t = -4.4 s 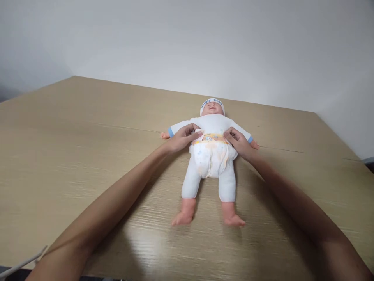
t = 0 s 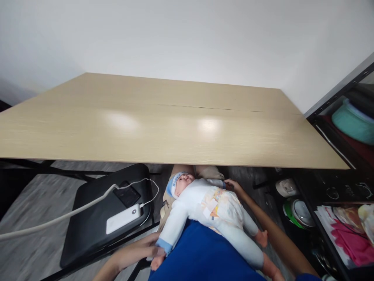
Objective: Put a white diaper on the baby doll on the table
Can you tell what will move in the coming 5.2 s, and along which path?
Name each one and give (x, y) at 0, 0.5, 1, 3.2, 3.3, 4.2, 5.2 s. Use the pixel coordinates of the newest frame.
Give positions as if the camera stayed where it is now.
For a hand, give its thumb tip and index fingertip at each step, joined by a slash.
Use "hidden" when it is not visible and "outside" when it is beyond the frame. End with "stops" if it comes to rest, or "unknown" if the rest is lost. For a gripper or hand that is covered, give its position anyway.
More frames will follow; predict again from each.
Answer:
baby doll in white outfit: (203, 203) (203, 203) (203, 203) (200, 200) (199, 197) (185, 207) (188, 209)
white diaper: (223, 209) (223, 209) (224, 210) hidden hidden (222, 193) hidden
left hand: (162, 253)/(170, 246) (162, 254)/(167, 249) (203, 209)/(201, 203) (234, 205)/(235, 194) (231, 202)/(234, 191) (209, 219)/(219, 210) (216, 231)/(227, 218)

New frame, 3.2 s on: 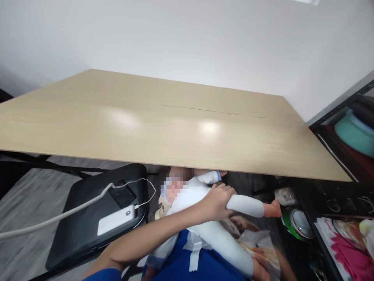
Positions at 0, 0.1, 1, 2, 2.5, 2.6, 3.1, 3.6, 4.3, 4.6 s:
baby doll in white outfit: (198, 205) (197, 202) (182, 212) (184, 213) (185, 212) (185, 212) (184, 211) (185, 213) (185, 230) (197, 226)
white diaper: hidden hidden (222, 201) hidden hidden hidden (206, 167) stops
left hand: (233, 213)/(235, 201) (230, 210)/(234, 198) (206, 228)/(217, 219) (213, 240)/(225, 227) (211, 240)/(225, 227) (213, 239)/(224, 227) (215, 238)/(225, 226) (211, 245)/(228, 228) (161, 239)/(159, 209) (158, 215)/(162, 178)

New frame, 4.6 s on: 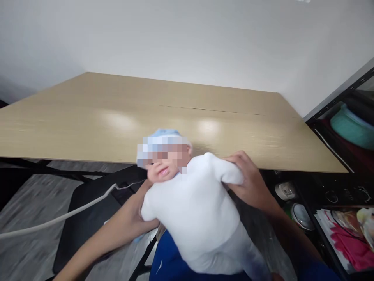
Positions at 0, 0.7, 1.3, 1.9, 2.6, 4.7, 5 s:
baby doll in white outfit: (202, 222) (208, 144) (204, 122) (203, 106) (203, 104) (204, 101) (204, 101)
white diaper: (209, 163) (209, 163) (209, 163) hidden hidden (218, 209) (205, 165)
left hand: (164, 212)/(165, 177) (188, 135)/(184, 132) (189, 115)/(180, 111) (190, 103)/(182, 99) (180, 106)/(175, 102) (205, 214)/(203, 214) (199, 175)/(192, 167)
right hand: (226, 176)/(221, 164) (230, 137)/(233, 135) (222, 120)/(225, 116) (218, 107)/(223, 105) (224, 110)/(226, 105) (230, 210)/(234, 212) (216, 170)/(215, 170)

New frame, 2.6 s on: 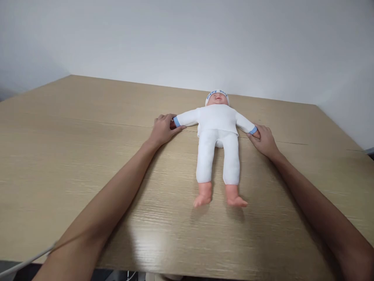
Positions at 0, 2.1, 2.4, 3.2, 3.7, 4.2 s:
baby doll in white outfit: (218, 128) (226, 139) (226, 139) (226, 139) (226, 139) (223, 136)
white diaper: hidden hidden outside outside (213, 275) (210, 267)

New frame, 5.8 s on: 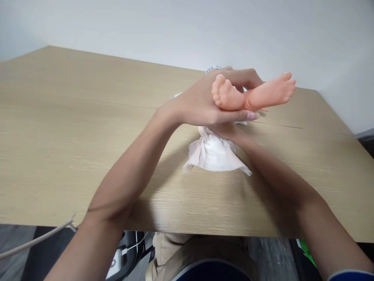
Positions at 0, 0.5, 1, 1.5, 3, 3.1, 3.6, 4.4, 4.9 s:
baby doll in white outfit: (225, 98) (224, 98) (225, 102) (222, 110) (215, 114) stops
white diaper: (217, 190) (219, 174) (221, 155) (221, 155) (218, 142) (220, 136) (218, 111) (215, 123) (215, 128)
left hand: (259, 121)/(258, 106) (259, 123)/(260, 109) (249, 148)/(253, 133) (217, 156)/(219, 140) (203, 144)/(203, 146) (204, 127)/(206, 129) (209, 89)/(204, 98) (209, 98)/(197, 110) (208, 101)/(195, 114)

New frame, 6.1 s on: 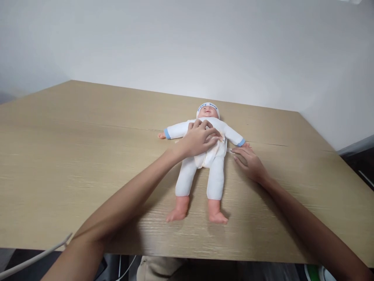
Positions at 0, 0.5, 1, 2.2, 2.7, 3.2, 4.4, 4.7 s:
left hand: (219, 139)/(219, 138) (227, 149)/(223, 143) (227, 151)/(224, 141) (220, 146)/(221, 137) (220, 146)/(220, 138) (202, 127)/(203, 127) (177, 138)/(171, 148) (179, 133)/(171, 144)
right hand: (234, 157)/(230, 153) (230, 151)/(234, 152) (231, 149)/(235, 155) (219, 134)/(221, 143) (223, 150)/(218, 139) (223, 153)/(218, 137) (191, 139)/(183, 146) unknown

